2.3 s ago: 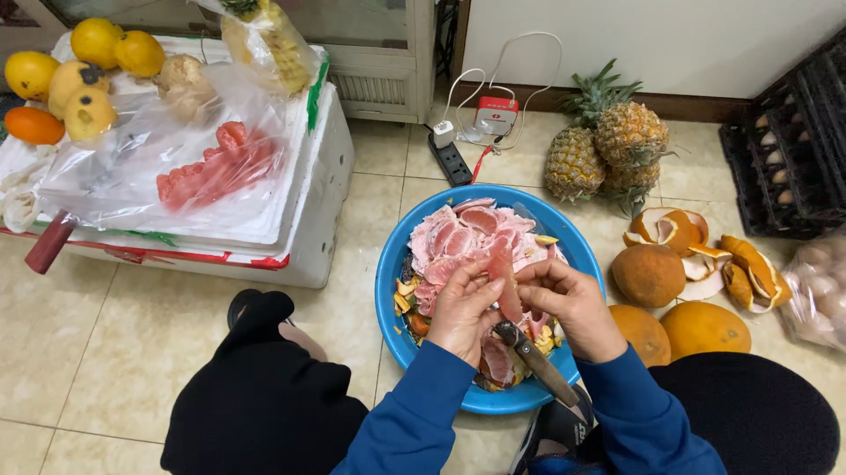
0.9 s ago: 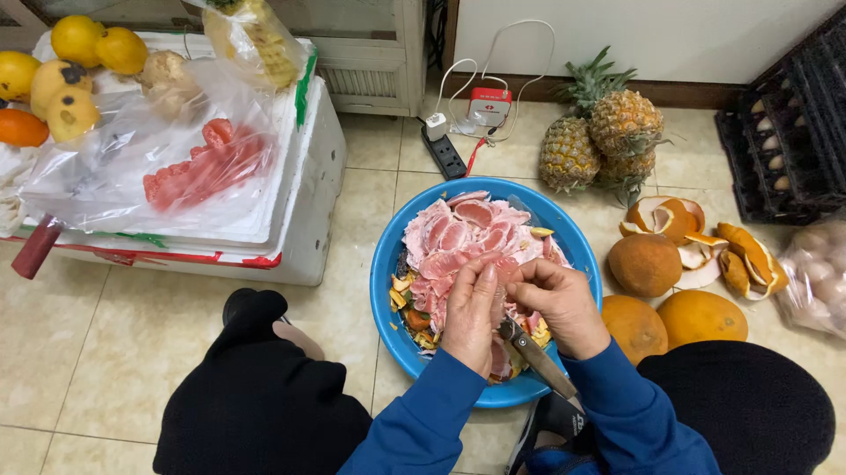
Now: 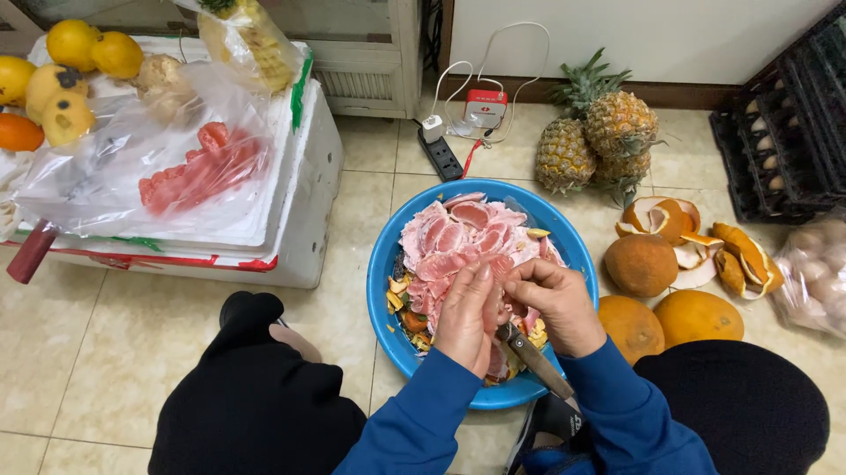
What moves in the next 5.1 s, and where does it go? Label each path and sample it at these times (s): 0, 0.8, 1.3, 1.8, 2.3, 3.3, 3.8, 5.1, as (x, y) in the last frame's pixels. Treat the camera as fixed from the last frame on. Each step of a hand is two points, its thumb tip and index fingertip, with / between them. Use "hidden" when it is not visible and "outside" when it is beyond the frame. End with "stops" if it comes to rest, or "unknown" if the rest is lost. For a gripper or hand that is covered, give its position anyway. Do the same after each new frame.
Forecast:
peeled pink pomelo segment: (496, 282) (497, 283) (500, 285) (497, 286) (497, 287) (497, 285) (496, 287) (468, 280)
left hand: (484, 270)/(492, 261) (486, 271)/(494, 254) (488, 271)/(496, 260) (486, 272)/(494, 266) (485, 273)/(493, 260) (486, 273)/(492, 259) (480, 270)/(488, 259) (454, 257)/(476, 242)
right hand: (508, 288)/(507, 282) (512, 290)/(510, 284) (516, 287)/(514, 283) (511, 289)/(511, 283) (513, 287)/(512, 281) (511, 291)/(509, 284) (509, 292)/(509, 288) (515, 297)/(516, 297)

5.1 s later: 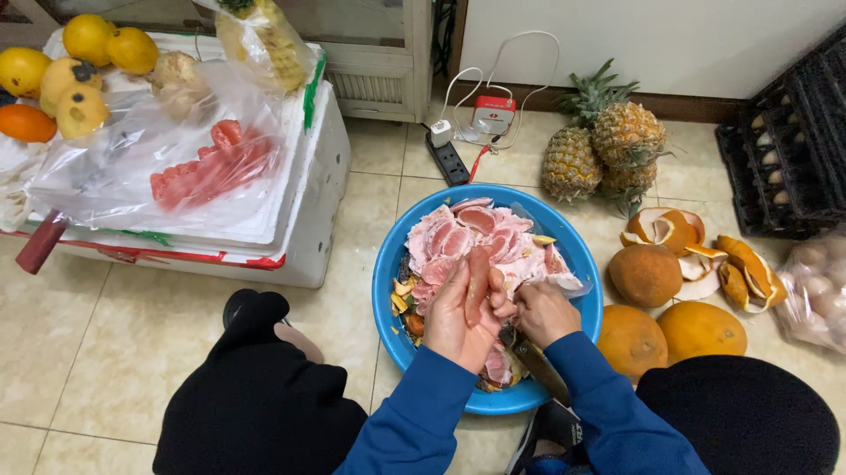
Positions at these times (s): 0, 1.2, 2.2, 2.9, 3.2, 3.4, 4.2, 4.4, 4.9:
peeled pink pomelo segment: (477, 284) (496, 282) (491, 285) (494, 282) (491, 282) (494, 281) (477, 278) stops
left hand: (463, 260)/(486, 246) (483, 268)/(488, 253) (479, 265)/(486, 251) (484, 265)/(489, 250) (479, 262)/(484, 246) (483, 265)/(486, 249) (459, 257)/(471, 244) (452, 254)/(469, 252) (455, 256)/(468, 251)
right hand: (519, 303)/(520, 303) (506, 291)/(502, 285) (500, 300)/(499, 291) (499, 301)/(499, 295) (503, 302)/(502, 295) (495, 310)/(494, 301) (510, 297)/(511, 292) (519, 298)/(530, 297) (514, 296)/(515, 287)

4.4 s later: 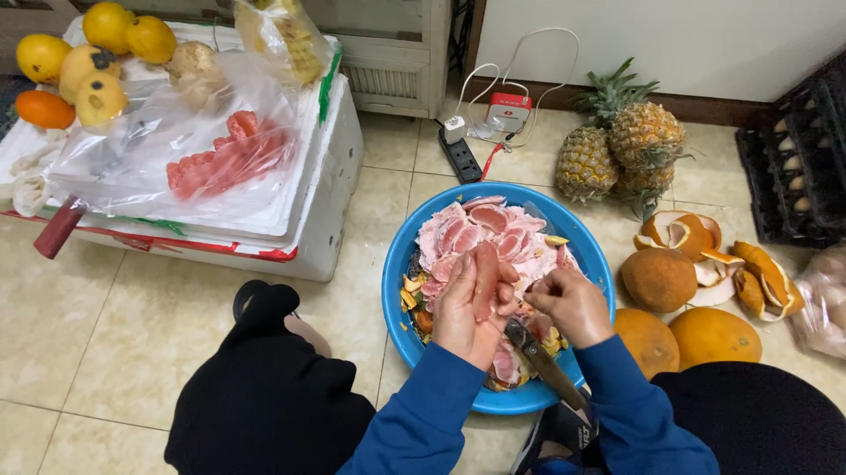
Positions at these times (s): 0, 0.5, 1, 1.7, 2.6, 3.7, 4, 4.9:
peeled pink pomelo segment: (485, 277) (488, 277) (500, 277) (498, 277) (492, 275) (515, 274) stops
left hand: (465, 252)/(483, 251) (468, 254)/(481, 250) (481, 256)/(490, 245) (479, 259)/(487, 248) (476, 253)/(482, 243) (503, 267)/(500, 252) (495, 263)/(497, 249) (496, 265)/(495, 252)
right hand: (529, 299)/(540, 298) (525, 297)/(526, 288) (504, 302)/(506, 295) (499, 302)/(501, 293) (511, 311)/(508, 304) (525, 277)/(530, 272) (533, 277)/(536, 269) (523, 277)/(529, 270)

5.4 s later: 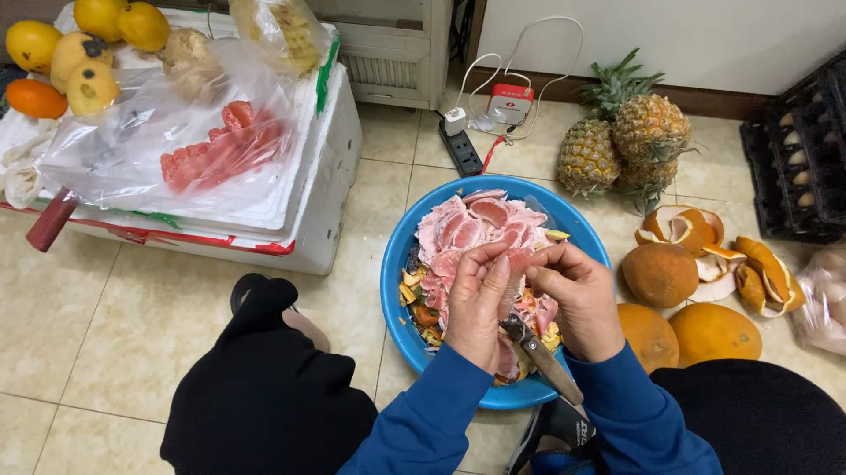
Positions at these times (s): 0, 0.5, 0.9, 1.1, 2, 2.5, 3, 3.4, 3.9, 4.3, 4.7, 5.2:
peeled pink pomelo segment: (514, 273) (514, 273) (500, 274) (492, 277) (492, 278) (481, 279) (467, 282) (466, 275) (481, 275) (481, 283) (481, 292) (480, 303)
knife with dark blade and wooden handle: (542, 356) (542, 356) (542, 356) (542, 356) (527, 327) (558, 298) (531, 344) (515, 358) (506, 343) (487, 329) (504, 293) (522, 346)
left hand: (500, 262)/(500, 250) (506, 263)/(503, 250) (482, 254)/(495, 249) (471, 247)/(496, 245) (470, 245)/(491, 239) (456, 242)/(493, 237) (427, 239)/(466, 244) (433, 236)/(469, 241) (449, 245)/(480, 256) (474, 255)/(501, 262) (500, 262)/(509, 263) (451, 246)/(489, 259)
right hand: (525, 273)/(531, 266) (526, 273)/(531, 267) (532, 275)/(537, 265) (538, 281)/(547, 273) (523, 351)/(528, 298) (562, 324)/(565, 278) (541, 375)/(549, 294) (530, 384)/(540, 306) (523, 369)/(531, 297) (515, 361)/(510, 301) (554, 331)/(544, 277) (550, 379)/(548, 303)

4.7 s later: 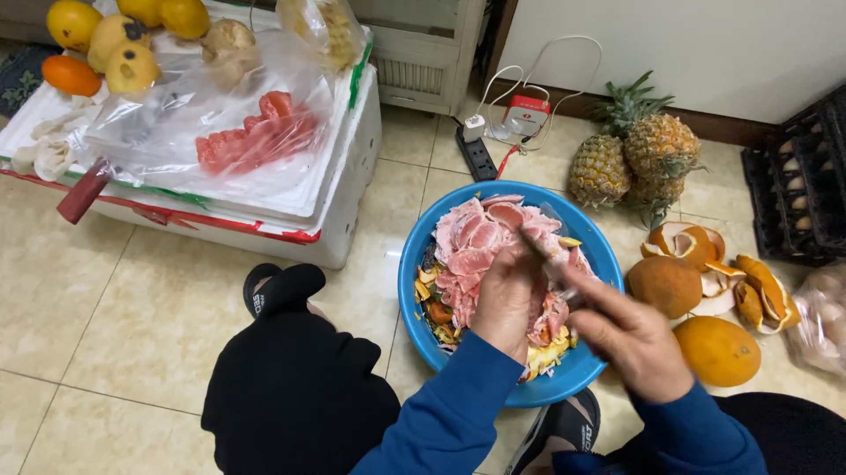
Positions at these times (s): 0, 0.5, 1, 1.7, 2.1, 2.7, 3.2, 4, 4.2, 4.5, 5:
peeled pink pomelo segment: (514, 279) (514, 289) (517, 287) (520, 283) (501, 277) (412, 246) (317, 191) (242, 87) (261, 103) (275, 110) (266, 113)
knife with dark blade and wooden handle: (553, 270) (561, 325) (545, 306) (554, 287) (557, 347) hidden hidden hidden hidden hidden (461, 310)
left hand: (532, 252)/(538, 256) (490, 233)/(524, 248) (496, 237)/(525, 248) (490, 233)/(520, 243) (470, 231)/(500, 239) (384, 222)/(407, 219) (263, 162)/(293, 154) (269, 165)/(244, 144) (292, 172)/(285, 155) (295, 171)/(287, 158) (302, 157)/(262, 127)
right hand: (581, 321)/(572, 270) (573, 367)/(572, 297) (546, 352)/(553, 285) (541, 307)/(560, 277) (545, 314)/(554, 306) (430, 274)/(425, 231) (338, 209)/(340, 166) (262, 92)/(256, 67) (274, 104)/(267, 80) (287, 127)/(288, 101) (396, 109)/(397, 100)

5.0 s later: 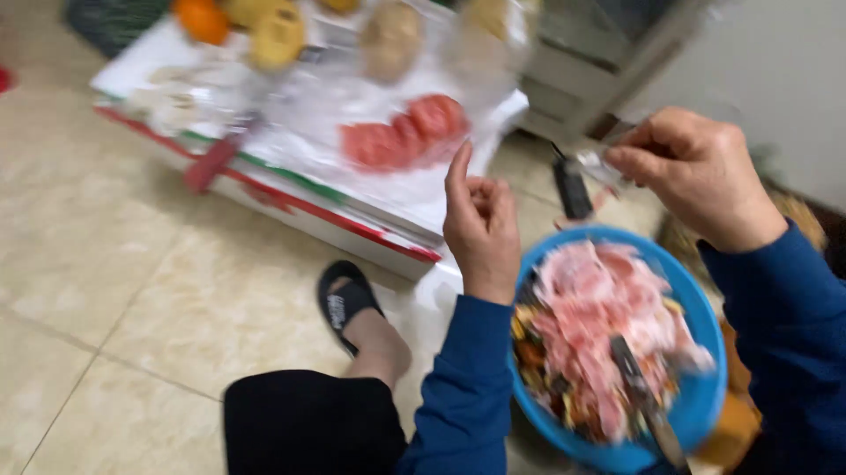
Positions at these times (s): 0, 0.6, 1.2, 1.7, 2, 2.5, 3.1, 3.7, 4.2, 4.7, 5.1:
knife with dark blade and wooden handle: (644, 396) (616, 379) (626, 378) (654, 387) (616, 408) (628, 404) (696, 414) (700, 377) (701, 382) (722, 432) (722, 427)
pink pomelo segment with white membrane: (602, 287) (602, 287) (602, 287) (602, 287) (602, 287) (602, 287) (611, 285) (615, 285) (695, 312) (744, 353) (739, 364)
left hand: (502, 190)/(471, 150) (567, 300)/(568, 284) (540, 328)/(538, 327) (553, 355)/(553, 354) (542, 330)/(544, 332) (535, 319)/(535, 319) (594, 314)/(599, 297) (619, 305)/(611, 288) (659, 285)/(663, 283) (685, 303)/(689, 322) (688, 325)/(677, 306)
right hand: (612, 163)/(614, 154) (625, 430)/(631, 377) (630, 402)/(640, 355) (664, 408)/(671, 368) (631, 443)/(637, 388) (644, 434)/(651, 384) (704, 410)/(713, 377) (706, 406)/(709, 365) (718, 415)/(716, 369) (718, 466)/(739, 401) (714, 465)/(743, 406)

